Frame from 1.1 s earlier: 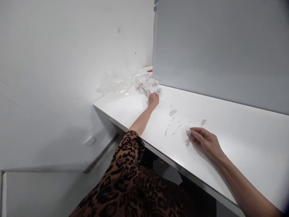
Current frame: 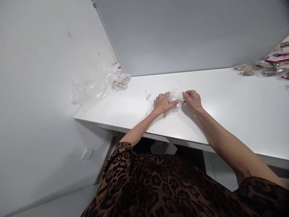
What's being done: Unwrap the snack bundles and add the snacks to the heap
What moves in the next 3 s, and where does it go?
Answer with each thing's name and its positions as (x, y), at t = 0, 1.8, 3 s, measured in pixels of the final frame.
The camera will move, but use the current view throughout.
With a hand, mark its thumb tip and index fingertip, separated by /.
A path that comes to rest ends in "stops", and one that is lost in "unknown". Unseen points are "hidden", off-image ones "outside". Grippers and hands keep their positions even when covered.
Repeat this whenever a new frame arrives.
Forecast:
large clear plastic wrap: (174, 100) (179, 120) (205, 124)
brown snack in clear packet: hidden (175, 99) (193, 93)
brown snack in clear packet: hidden (158, 101) (174, 120)
left hand: (179, 101)/(170, 94) (162, 91)/(168, 88) (164, 90)/(164, 89)
right hand: (181, 92)/(185, 94) (173, 104)/(175, 94) (197, 83)/(196, 86)

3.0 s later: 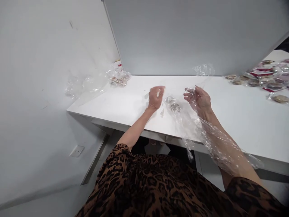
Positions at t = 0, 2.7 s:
brown snack in clear packet: (191, 93) (179, 101)
left hand: (163, 89)/(164, 88) (179, 95)/(176, 84)

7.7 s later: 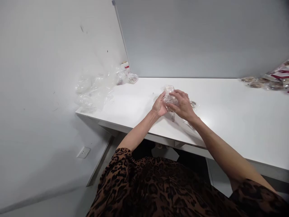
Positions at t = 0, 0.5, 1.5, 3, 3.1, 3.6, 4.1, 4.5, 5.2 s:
crinkled clear plastic wrap: (169, 98) (171, 103) (169, 102) (167, 111) (169, 112) (168, 113) (169, 113) (164, 109) (160, 103)
gold and black sachet: hidden hidden hidden hidden hidden (177, 101) (175, 105) (175, 105) (171, 104)
orange, white and gold sachet: (169, 99) (170, 104) (169, 103) (169, 102) (169, 103) (179, 103) (177, 106) (179, 106) (177, 108)
left hand: (166, 92)/(175, 92) (162, 91)/(177, 93) (166, 96)/(174, 94) (159, 100)/(163, 97) (157, 100)/(160, 98) (157, 93)/(159, 96) (168, 97)/(167, 97) (163, 89)/(164, 91) (154, 77)/(159, 75)
right hand: (166, 102)/(168, 96) (170, 102)/(169, 99) (172, 101)/(176, 103) (170, 102)/(172, 99) (172, 99)/(172, 100) (173, 99)/(173, 98) (177, 96)/(174, 95) (171, 98)/(172, 99) (171, 104)/(174, 100)

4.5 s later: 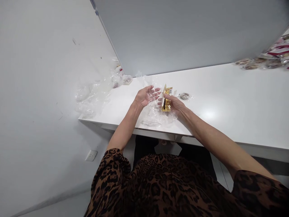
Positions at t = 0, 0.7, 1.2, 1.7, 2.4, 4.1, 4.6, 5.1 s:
crinkled clear plastic wrap: (151, 105) (146, 100) (139, 106) (146, 109) (150, 112) (93, 97) (96, 91) (103, 98)
orange, white and gold sachet: (169, 100) (168, 102) (172, 104) (176, 109) stops
left hand: (152, 87)/(153, 88) (141, 76)/(145, 73) (131, 85)/(133, 81) (143, 91)/(145, 90) (137, 98)/(130, 93) (101, 103)/(97, 101) (108, 94)/(104, 92) (131, 83)/(130, 79)
right hand: (161, 94)/(163, 95) (163, 100)/(165, 95) (165, 97)/(170, 93) (161, 95)/(166, 95) (177, 89)/(180, 90) unknown

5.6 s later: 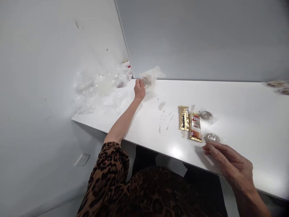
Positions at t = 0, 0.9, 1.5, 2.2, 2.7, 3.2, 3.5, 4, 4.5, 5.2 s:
clear plastic bag with black print: (150, 80) (183, 110) (190, 104) (185, 101) (169, 97) (176, 104) (176, 112) (176, 107) (200, 90) (229, 82)
pink snack in clear packet: hidden hidden hidden hidden hidden hidden (167, 105) (164, 101) (178, 92) (194, 106)
small golden snack packet: hidden hidden hidden hidden hidden hidden (191, 121) (197, 126) stops
left hand: (141, 80)/(144, 82) (176, 109)/(174, 104) (184, 118)/(183, 110) (184, 117)/(178, 105) (160, 103)/(168, 102) (171, 109)/(181, 104) (160, 108)/(166, 101) (169, 108)/(170, 103) (183, 100)/(184, 92) (197, 89)/(197, 82)
right hand: (209, 151)/(207, 145) (188, 101)/(194, 106) (192, 101)/(196, 108) (188, 107)/(187, 105) (183, 111)/(188, 105) unknown

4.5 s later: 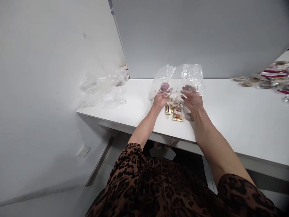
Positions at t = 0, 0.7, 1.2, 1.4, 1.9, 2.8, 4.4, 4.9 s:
brown snack in clear packet: (186, 103) (186, 103) (186, 103) (186, 103) (186, 103) (192, 103) hidden hidden
gold and black sachet: (169, 108) (169, 108) (169, 108) (169, 108) (169, 108) (172, 106) (171, 101) (167, 97)
clear plastic bag with black print: (178, 83) (196, 76) (153, 75) (112, 69) (107, 80) (101, 98) stops
pink snack in clear packet: (165, 87) (177, 97) stops
small golden snack packet: (174, 104) (174, 104) (174, 104) (174, 104) (174, 104) hidden hidden (168, 97)
left hand: (167, 92)/(168, 86) (175, 82)/(176, 77) (137, 72)/(139, 70) (99, 73)/(100, 72) unknown
right hand: (183, 92)/(187, 86) (192, 88)/(197, 84) (193, 88)/(190, 87) (188, 89)/(186, 87) (184, 92)/(185, 89) (186, 105)/(193, 101) (216, 93)/(223, 92) unknown

